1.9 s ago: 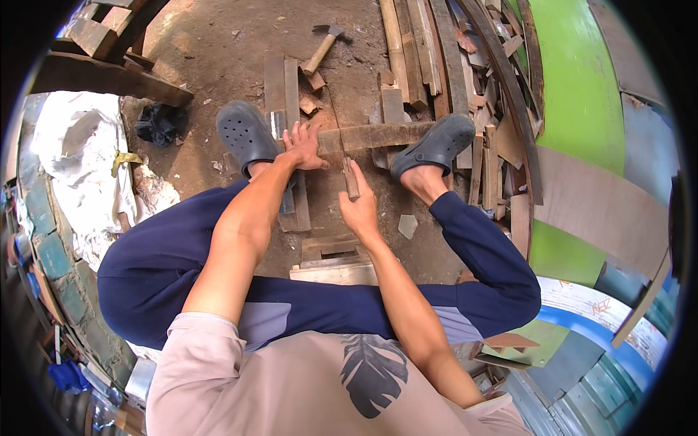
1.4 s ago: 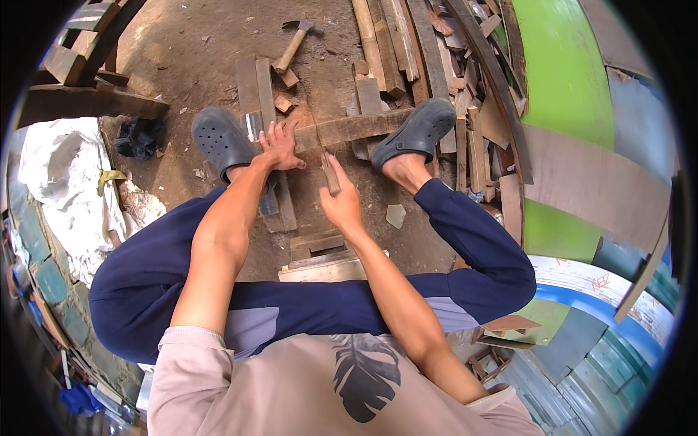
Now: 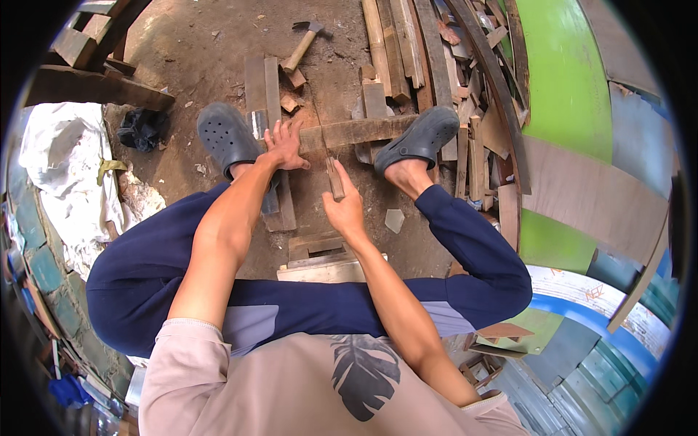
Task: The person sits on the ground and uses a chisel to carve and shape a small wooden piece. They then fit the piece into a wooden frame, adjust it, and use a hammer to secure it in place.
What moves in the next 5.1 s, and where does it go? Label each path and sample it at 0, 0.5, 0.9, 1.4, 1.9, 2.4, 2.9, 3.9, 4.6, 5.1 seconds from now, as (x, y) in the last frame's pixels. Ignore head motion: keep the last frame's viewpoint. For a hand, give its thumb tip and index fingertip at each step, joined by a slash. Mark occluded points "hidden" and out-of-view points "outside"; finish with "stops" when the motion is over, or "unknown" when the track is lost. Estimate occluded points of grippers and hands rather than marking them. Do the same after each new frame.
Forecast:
hand saw with wooden handle: (329, 159) (332, 162) (331, 164) (331, 158) (332, 166) (334, 181) (335, 186) (345, 222) (330, 163) (330, 165)
right hand: (328, 194)/(337, 161) (334, 198)/(341, 164) (331, 202)/(337, 166) (332, 195)/(341, 161) (332, 205)/(339, 171) (334, 223)/(340, 185) (337, 226)/(345, 185) (345, 267)/(352, 224) (332, 203)/(339, 167) (331, 205)/(338, 171)

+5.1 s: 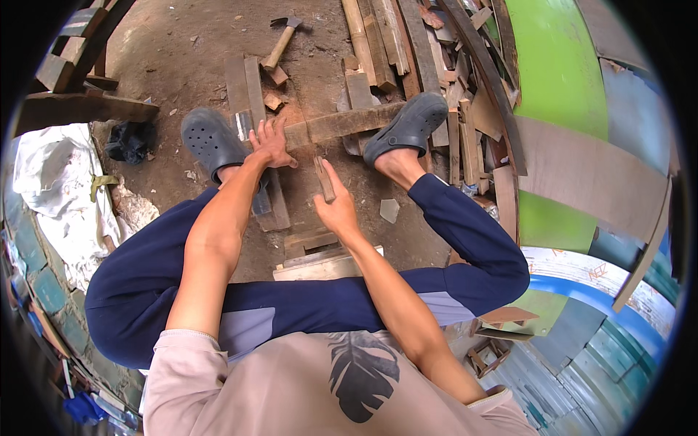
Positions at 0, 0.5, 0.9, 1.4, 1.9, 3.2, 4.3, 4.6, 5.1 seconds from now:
hand saw with wooden handle: (318, 160) (320, 162) (321, 181) (352, 217) (384, 218) (386, 207) (377, 200) (373, 197) (349, 200)
long wooden plank: (328, 127) (328, 127) (326, 127) (325, 122) (323, 124) (311, 129) (320, 121) stops
right hand: (322, 201)/(326, 165) (321, 200)/(327, 162) (323, 225)/(327, 187) (364, 268)/(371, 222) (390, 281)/(401, 239) (391, 260)/(402, 227) (383, 256)/(394, 221) (377, 252)/(388, 215) (362, 254)/(368, 216)

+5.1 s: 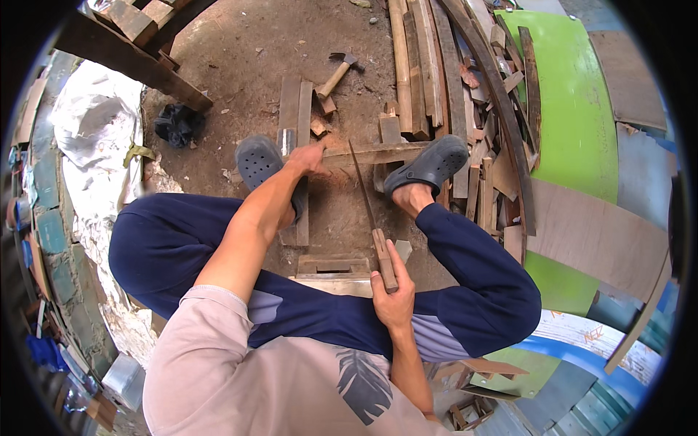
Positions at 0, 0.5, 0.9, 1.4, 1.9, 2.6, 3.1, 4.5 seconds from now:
hand saw with wooden handle: (373, 225) (364, 224) (362, 223) (361, 221) (357, 212) (350, 163) (349, 168) (354, 196)
long wooden plank: (351, 157) (352, 156) (355, 154) (361, 155) (359, 153) (361, 153) (357, 154) (360, 145)
left hand: (328, 177)/(325, 145) (324, 174)/(321, 149) (322, 175)/(321, 149) (322, 173)/(319, 151) (317, 170)/(317, 149) (322, 174)/(320, 156) (319, 171)/(319, 152) (343, 105)/(325, 98)
right hand: (375, 275)/(387, 242) (368, 272)/(381, 236) (361, 269)/(375, 228) (360, 265)/(375, 224) (356, 246)/(368, 207) (345, 188)/(356, 167) (348, 200)/(356, 174) (350, 239)/(363, 201)

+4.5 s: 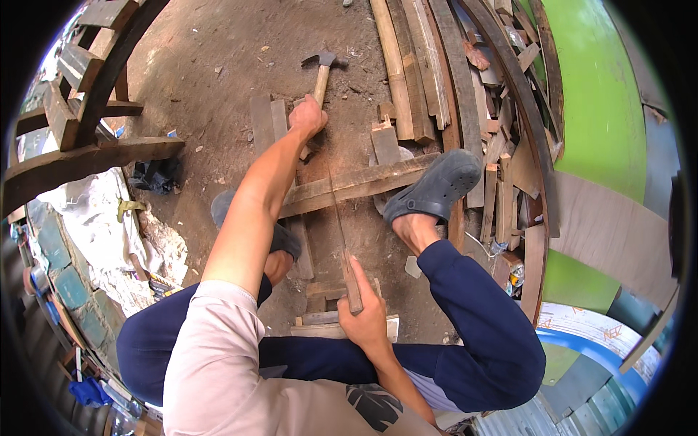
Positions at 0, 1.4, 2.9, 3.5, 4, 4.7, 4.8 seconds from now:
hand saw with wooden handle: (346, 251) (345, 245) (341, 220) (340, 222) (344, 246) (338, 212) (345, 257)
long wooden plank: (347, 185) (337, 198) (353, 185) (347, 186) stops
claw hammer with wooden handle: (322, 81) (255, 131) stops
left hand: (330, 111)/(309, 105) (313, 184)/(302, 155) (318, 192)/(308, 173) stops
right hand: (345, 300)/(356, 256) (349, 287)/(361, 246) (340, 258)/(350, 220) (344, 265)/(353, 226) (349, 290)/(356, 251) (342, 263)/(350, 224) (346, 295)/(355, 257)

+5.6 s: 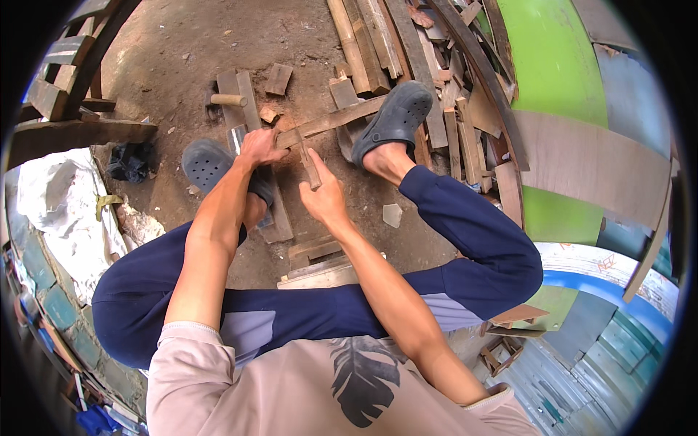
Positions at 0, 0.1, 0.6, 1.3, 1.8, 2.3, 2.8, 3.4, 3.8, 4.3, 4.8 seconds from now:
hand saw with wooden handle: (304, 153) (311, 176) (319, 197) (313, 164) (302, 150) (307, 157) (302, 151) (301, 151) (308, 161) (317, 183) (314, 179)
right hand: (311, 189)/(315, 153) (319, 214)/(321, 173) (329, 246)/(329, 204) (321, 211)/(322, 173) (311, 186)/(314, 156) (313, 198)/(316, 162) (309, 189)/(313, 155) (307, 190)/(313, 154) (315, 203)/(320, 164) (325, 225)/(329, 184) (324, 222)/(327, 185)

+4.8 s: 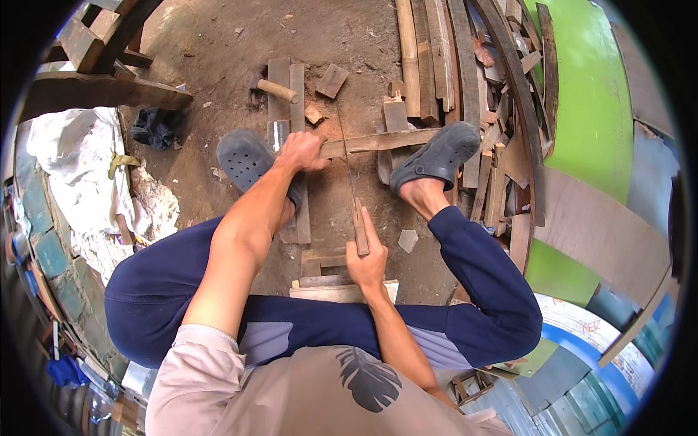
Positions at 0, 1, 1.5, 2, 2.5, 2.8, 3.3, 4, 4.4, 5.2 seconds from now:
hand saw with wooden handle: (354, 197) (355, 204) (357, 211) (361, 229) (361, 241) (351, 168) (350, 169) (366, 246) (360, 229) (385, 224)
left hand: (324, 161)/(316, 146) (321, 154)/(314, 141) (320, 155)/(313, 140) (320, 155)/(314, 138) (321, 155)/(315, 138) (323, 154)/(320, 135) stops
right hand: (354, 242)/(366, 206) (353, 249)/(363, 211) (354, 255)/(369, 216) (360, 275)/(371, 234) (361, 293)/(373, 251) (347, 208)/(364, 175) (346, 210)/(359, 179) (364, 290)/(380, 252) (358, 276)/(373, 239) (378, 271)/(395, 234)

